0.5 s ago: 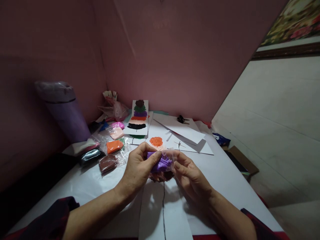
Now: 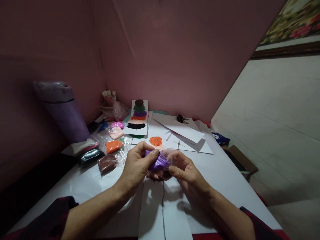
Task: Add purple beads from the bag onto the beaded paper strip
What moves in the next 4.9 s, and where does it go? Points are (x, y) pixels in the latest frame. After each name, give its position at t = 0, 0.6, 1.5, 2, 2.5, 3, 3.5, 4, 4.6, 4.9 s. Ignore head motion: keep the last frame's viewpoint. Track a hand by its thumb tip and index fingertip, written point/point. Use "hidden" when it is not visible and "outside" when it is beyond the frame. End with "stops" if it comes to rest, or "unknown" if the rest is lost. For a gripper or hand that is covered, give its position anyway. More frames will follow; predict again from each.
small clear bag with purple contents: (160, 162) (161, 163) (161, 171) (160, 173) (160, 173) (160, 174) (160, 173) (160, 173) (162, 173) (161, 165)
left hand: (163, 149)/(155, 153) (165, 150)/(156, 154) (166, 153)/(159, 162) (165, 153)/(159, 162) (164, 155)/(159, 163) (164, 155)/(158, 163) (163, 153)/(159, 162) (162, 153)/(158, 162) (162, 156)/(158, 164) (166, 153)/(161, 155)
right hand: (169, 167)/(170, 163) (169, 169)/(167, 161) (167, 163)/(169, 167) (167, 166)/(162, 166) (166, 171)/(166, 172) (167, 172)/(165, 170) (169, 169)/(164, 164) (167, 172)/(167, 168) (159, 185)/(163, 177) (162, 173)/(167, 168)

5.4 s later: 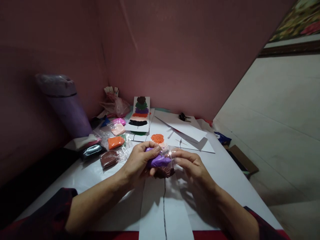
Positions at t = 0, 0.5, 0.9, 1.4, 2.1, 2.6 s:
small clear bag with purple contents: (161, 160) (161, 165) (161, 166) (160, 168) (160, 166) (167, 146)
left hand: (166, 146)/(159, 151) (164, 151)/(160, 155) (164, 153)/(161, 157) (162, 155)/(160, 158) (164, 153)/(159, 157) (170, 163)/(169, 169)
right hand: (174, 159)/(169, 160) (168, 168)/(164, 169) (167, 164)/(169, 172) (165, 175)/(162, 173) (164, 172)/(163, 170) (172, 157)/(170, 159)

